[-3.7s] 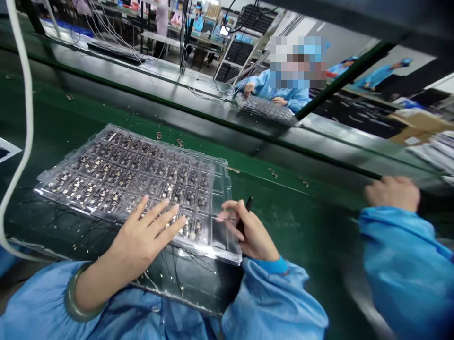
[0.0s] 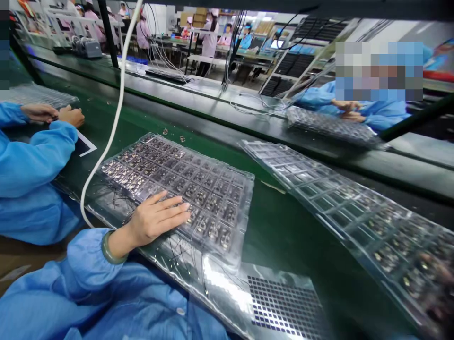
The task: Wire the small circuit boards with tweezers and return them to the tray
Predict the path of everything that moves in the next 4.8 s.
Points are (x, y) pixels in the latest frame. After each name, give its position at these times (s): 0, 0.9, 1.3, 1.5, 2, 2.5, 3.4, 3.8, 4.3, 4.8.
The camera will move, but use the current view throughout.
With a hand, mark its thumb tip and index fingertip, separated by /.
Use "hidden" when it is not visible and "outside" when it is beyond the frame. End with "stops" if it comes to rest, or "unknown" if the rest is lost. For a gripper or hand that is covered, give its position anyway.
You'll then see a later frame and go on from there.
black tweezers: hidden (285, 180) (235, 167) (224, 169) (221, 176) (261, 195) (261, 208) (267, 199) (243, 187) (262, 188)
partly filled clear plastic tray: hidden (205, 155) (167, 158) (163, 162) (156, 161) (176, 180) (165, 177) (157, 172) stops
small circuit board with black wire: hidden hidden hidden hidden hidden hidden hidden hidden (234, 185) (250, 184)
left hand: (173, 218)/(189, 217) (172, 201)/(180, 180) (161, 186)/(168, 177) (155, 188)/(163, 181) (153, 191)/(160, 184) (176, 229)/(183, 216) (167, 224)/(182, 223) (158, 217)/(171, 211) (184, 231)/(195, 227) (185, 232)/(197, 227)

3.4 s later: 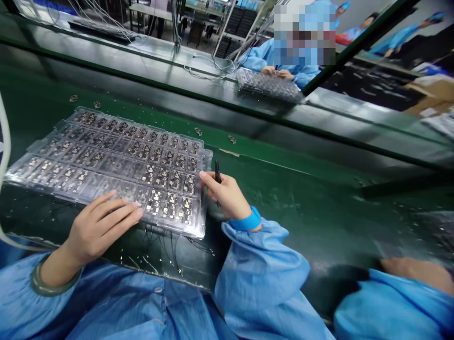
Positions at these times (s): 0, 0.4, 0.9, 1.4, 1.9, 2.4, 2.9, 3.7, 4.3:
black tweezers: (218, 175) (223, 165) (203, 156) (218, 154) (205, 204) (187, 233) (188, 261) (242, 275) (249, 282)
partly filled clear plastic tray: (117, 165) (106, 161) (106, 157) stops
small circuit board with black wire: hidden hidden (195, 156) (208, 153) (186, 195) (181, 205) (182, 216) (208, 256) (207, 257)
left hand: (127, 219)/(141, 214) (117, 212)/(128, 204) (147, 220)/(157, 213) (148, 221)/(158, 213) (183, 218)/(183, 194) (182, 229)/(180, 205) (180, 221)/(176, 210) (204, 249)/(199, 258) (195, 245)/(197, 247)
right hand: (199, 170)/(199, 183) (211, 165)/(208, 168) (200, 161)/(200, 156) (215, 154)/(212, 149) (190, 198)/(183, 190) (193, 235)/(178, 201) (195, 264)/(185, 220) (214, 258)/(212, 257) (217, 261)/(219, 260)

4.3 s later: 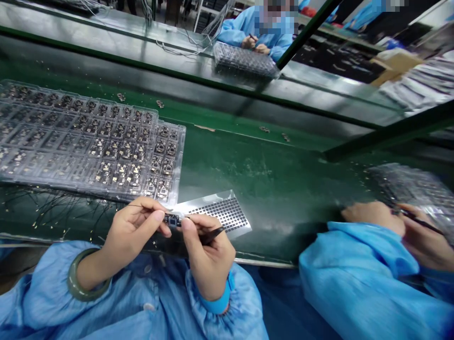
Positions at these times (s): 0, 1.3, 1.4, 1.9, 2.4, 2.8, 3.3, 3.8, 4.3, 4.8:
black tweezers: (211, 235) (239, 216) (231, 218) (227, 235) (227, 234) (224, 232) (223, 224) (218, 219) (220, 225) (222, 243)
small circuit board with black wire: (174, 220) (195, 251) (191, 248) (188, 257) (187, 258) (187, 258) (185, 239) (183, 239) (182, 238) (184, 246)
left hand: (162, 211)/(164, 213) (183, 237)/(188, 245) (183, 237)/(188, 243) (181, 249)/(186, 257) (180, 249)/(184, 258) (180, 249)/(184, 258) (175, 228)/(178, 235) (174, 227)/(179, 233) (174, 227)/(178, 233) (174, 234)/(178, 241)
right hand: (184, 222)/(185, 221) (233, 208)/(222, 208) (211, 214)/(213, 213) (207, 232)/(210, 235) (206, 231)/(210, 235) (203, 231)/(207, 230) (206, 216)/(206, 213) (199, 212)/(201, 210) (196, 219)/(201, 214) (201, 235)/(203, 231)

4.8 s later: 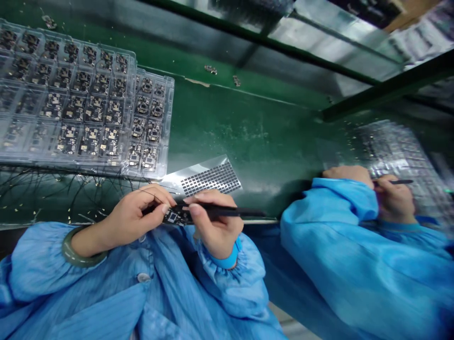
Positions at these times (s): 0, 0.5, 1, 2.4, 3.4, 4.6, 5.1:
black tweezers: (219, 211) (208, 219) (197, 231) hidden (42, 119) (165, 140) (150, 146)
small circuit board with black wire: (177, 216) (164, 216) (158, 209) (105, 211) (32, 97) hidden hidden
left hand: (166, 205)/(169, 211) (157, 206)/(159, 209) (149, 204)/(155, 194) (91, 207)/(105, 207) (86, 203)/(88, 208) (139, 204)/(150, 203) (120, 208)/(133, 212)
right hand: (194, 203)/(197, 199) (174, 209)/(173, 217) (174, 209)/(170, 213) unknown

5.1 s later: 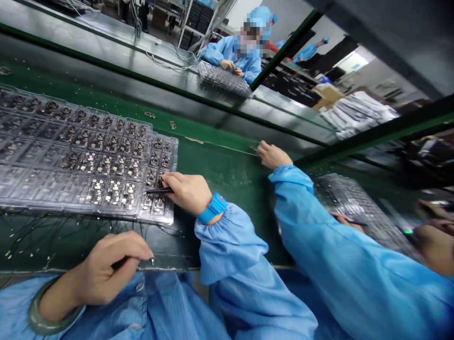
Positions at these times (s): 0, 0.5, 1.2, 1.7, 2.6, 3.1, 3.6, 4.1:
black tweezers: (159, 191) (169, 262) (213, 237) (222, 238) (245, 224) (214, 216) (215, 215) (218, 215)
small circuit board with black wire: (162, 180) (174, 212) (183, 237) (186, 238) (194, 257) (191, 268) (191, 265) (190, 263)
left hand: (135, 253)/(151, 258) (162, 217)/(180, 218) (179, 232)/(178, 239) (176, 234)/(176, 239) (180, 249)/(179, 255) (178, 262)/(179, 270) (178, 260)/(181, 267) (179, 257)/(181, 263)
right hand: (166, 185)/(163, 180) (177, 242)/(165, 223) (188, 231)/(186, 234) (195, 232)/(193, 232) (246, 216)/(229, 219) (196, 215)/(198, 215) stops

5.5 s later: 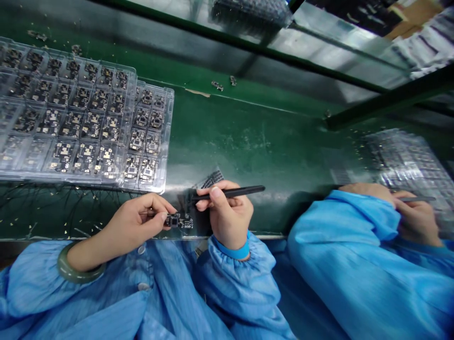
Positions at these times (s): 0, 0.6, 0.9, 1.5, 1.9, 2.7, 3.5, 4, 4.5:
black tweezers: (228, 194) (219, 203) (214, 206) (212, 209) (213, 212) (203, 220) (178, 286) (157, 268) (167, 133)
small circuit board with black wire: (179, 221) (177, 220) (174, 219) (174, 218) (174, 218) (177, 224) (156, 237) (126, 231) (115, 160)
clear sheet of black stickers: (207, 191) (217, 192) stops
left hand: (168, 213)/(164, 221) (166, 212)/(164, 219) (166, 212)/(164, 219) (165, 211)/(164, 217) (165, 210)/(164, 216) (164, 218)/(167, 223) (144, 235)/(152, 235) (114, 229)/(125, 236) (86, 241)/(105, 189)
right hand: (210, 187)/(208, 188) (206, 197)/(205, 195) (194, 201)/(195, 197) (189, 203)/(192, 200) (188, 205)/(192, 202) (187, 213)/(184, 217) (159, 251)/(158, 236) (134, 248)/(130, 240) (121, 123)/(126, 127)

